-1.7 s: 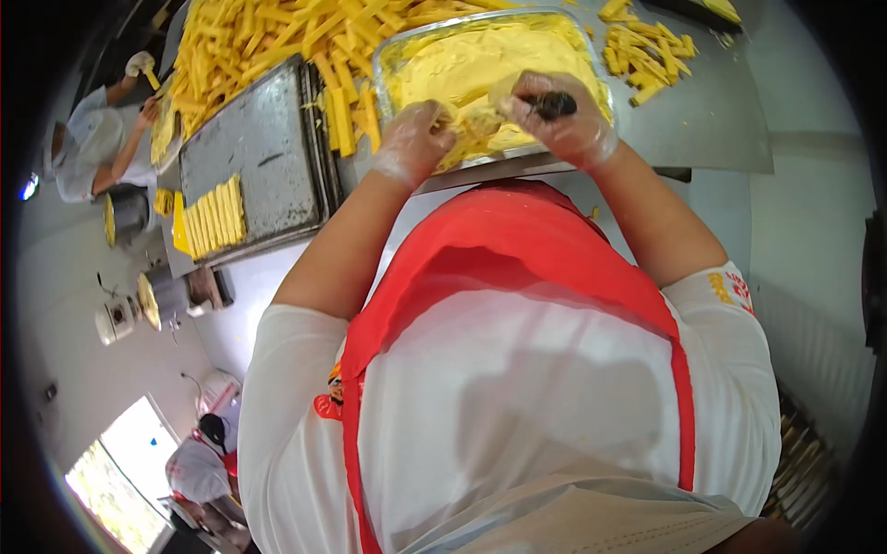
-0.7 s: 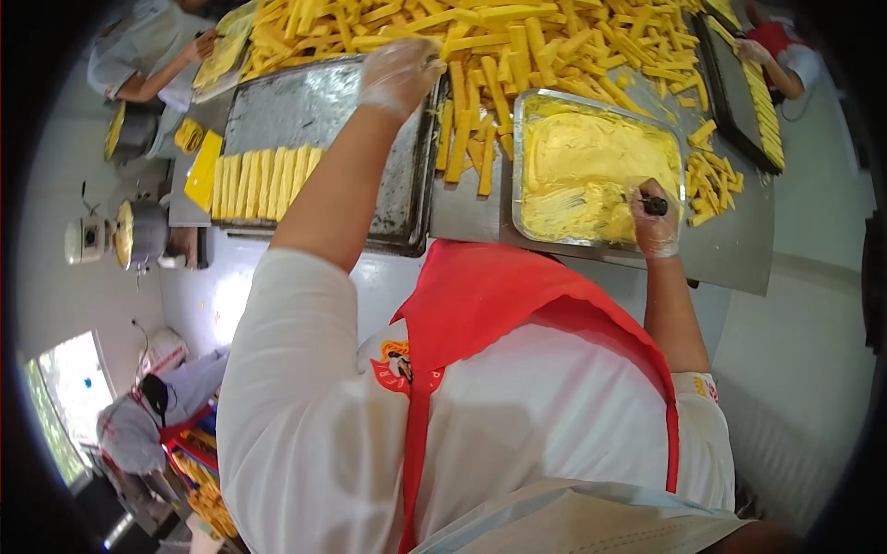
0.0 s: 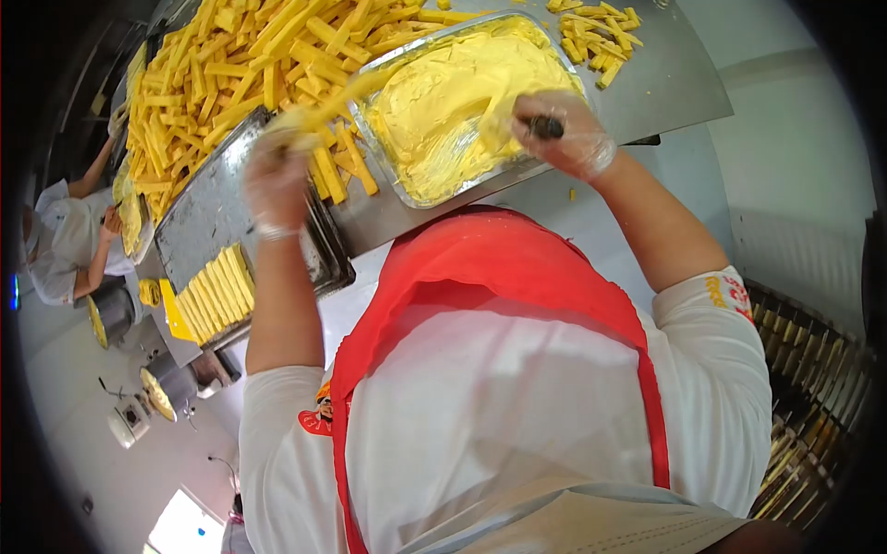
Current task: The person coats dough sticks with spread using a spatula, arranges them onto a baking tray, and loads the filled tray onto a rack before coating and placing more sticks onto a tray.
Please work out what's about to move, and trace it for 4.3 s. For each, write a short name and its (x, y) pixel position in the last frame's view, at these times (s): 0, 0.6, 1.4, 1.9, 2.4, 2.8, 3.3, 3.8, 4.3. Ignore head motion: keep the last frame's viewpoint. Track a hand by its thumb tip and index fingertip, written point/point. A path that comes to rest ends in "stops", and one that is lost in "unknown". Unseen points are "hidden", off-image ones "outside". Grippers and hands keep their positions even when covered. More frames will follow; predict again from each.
black-handled spatula: (524, 126) (537, 92) (518, 109) (502, 115) (436, 180) (519, 123) (539, 97) (511, 118) (506, 110)
yellow dough stick: (340, 101) (477, 136) (247, 245) (251, 268) stops
yellow dough stick: hidden hidden hidden hidden hidden (429, 137) (465, 139) (449, 146) (263, 263)
left hand: (307, 140)/(297, 124) (459, 165)/(461, 152) (265, 273)/(253, 278) (256, 125)/(236, 115) (212, 88)/(197, 84) (383, 162)/(379, 140) (445, 173)/(442, 156) (431, 180)/(416, 175) (257, 296)/(249, 292)
right hand: (523, 114)/(528, 110) (524, 84)/(535, 88) (505, 106)/(517, 101) (490, 108)/(500, 106) (445, 165)/(450, 160) (513, 119)/(522, 114) (523, 95)/(531, 97) (503, 118)/(513, 118) (489, 105)/(505, 104)

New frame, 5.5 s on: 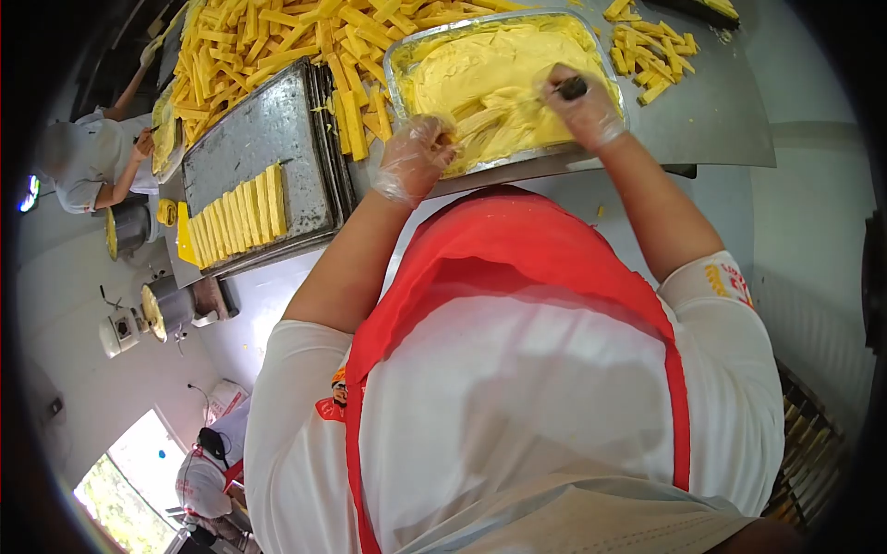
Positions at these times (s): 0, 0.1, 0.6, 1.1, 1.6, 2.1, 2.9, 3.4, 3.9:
black-handled spatula: (550, 94) (551, 95) (537, 111) (539, 103) (487, 115) (528, 119) (552, 77) (545, 98) (477, 122)
yellow dough stick: (478, 122) (485, 127) (479, 121) (295, 182) (279, 196) stops
yellow dough stick: hidden hidden hidden hidden hidden (457, 95) (487, 121) (336, 138) hidden
left hand: (452, 148)/(447, 129) (456, 155)/(456, 136) (457, 148)/(447, 136) (288, 222)/(273, 219) (356, 101)/(345, 86) (402, 101)/(405, 81) (464, 157)/(465, 146) (339, 188)/(320, 182) (291, 127)/(277, 117)
right hand: (534, 88)/(548, 94) (539, 90)/(553, 97) (524, 104)/(541, 108) (527, 99)/(539, 100) (483, 113)/(488, 111) (529, 109)/(538, 106) (531, 78)/(545, 79) (536, 91)/(547, 92) (470, 120)/(482, 116)

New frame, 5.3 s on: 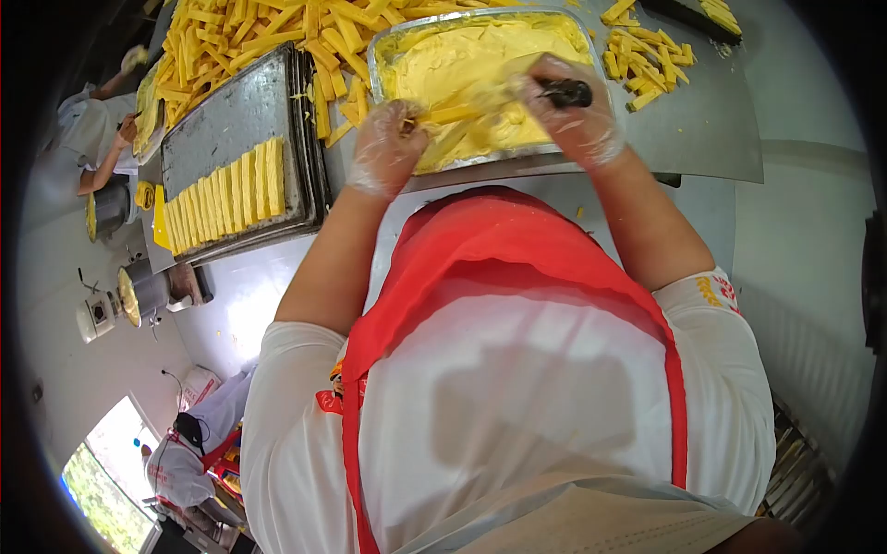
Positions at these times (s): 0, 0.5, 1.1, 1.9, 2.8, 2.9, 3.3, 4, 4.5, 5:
black-handled spatula: (531, 93) (523, 102) (538, 99) (484, 121) (547, 81) (506, 106) (518, 97) (473, 81) (541, 66) (527, 99)
yellow dough stick: (457, 112) (458, 122) (283, 170) hidden (286, 174) stops
yellow dough stick: hidden hidden hidden (374, 34) (464, 111) (458, 110) (173, 123) (165, 174) stops
yellow dough stick: hidden hidden hidden hidden hidden hidden hidden hidden (234, 5) (460, 113)
left hand: (418, 131)/(410, 112) (427, 153)/(419, 141) (276, 205)/(260, 193) (342, 59)/(335, 49) (433, 141)/(435, 132) (430, 133)/(426, 126) (175, 150)/(172, 151) (244, 30)/(232, 18) (216, 26)/(212, 19) (431, 138)/(425, 116)
right hand: (520, 83)/(536, 86) (512, 98)/(525, 102) (521, 93)/(532, 95) (489, 114)/(499, 110) (522, 78)/(539, 84) (506, 93)/(524, 98) (510, 88)/(524, 92) (471, 79)/(480, 76) (529, 72)/(535, 67) (519, 90)/(532, 93)

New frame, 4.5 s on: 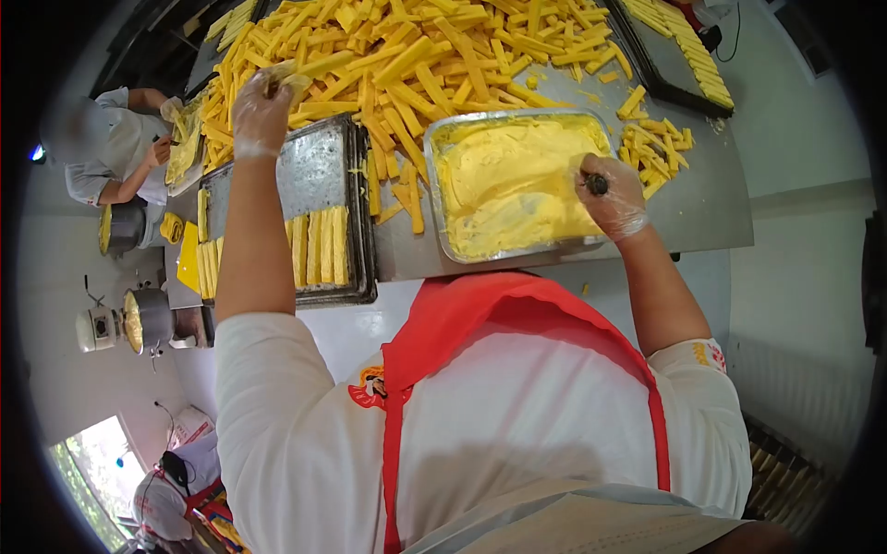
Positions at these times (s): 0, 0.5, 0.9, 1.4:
black-handled spatula: (582, 177) (573, 209) (567, 214) (574, 191)
yellow dough stick: (319, 68) (511, 212) (528, 225) (498, 216)
left hand: (300, 85)/(294, 76) (486, 232)/(481, 212) (499, 247)/(506, 240) (464, 234)/(454, 223)
right hand: (572, 182)/(577, 178) (569, 202)/(577, 203) (561, 208)/(570, 202) (567, 188)/(578, 192)

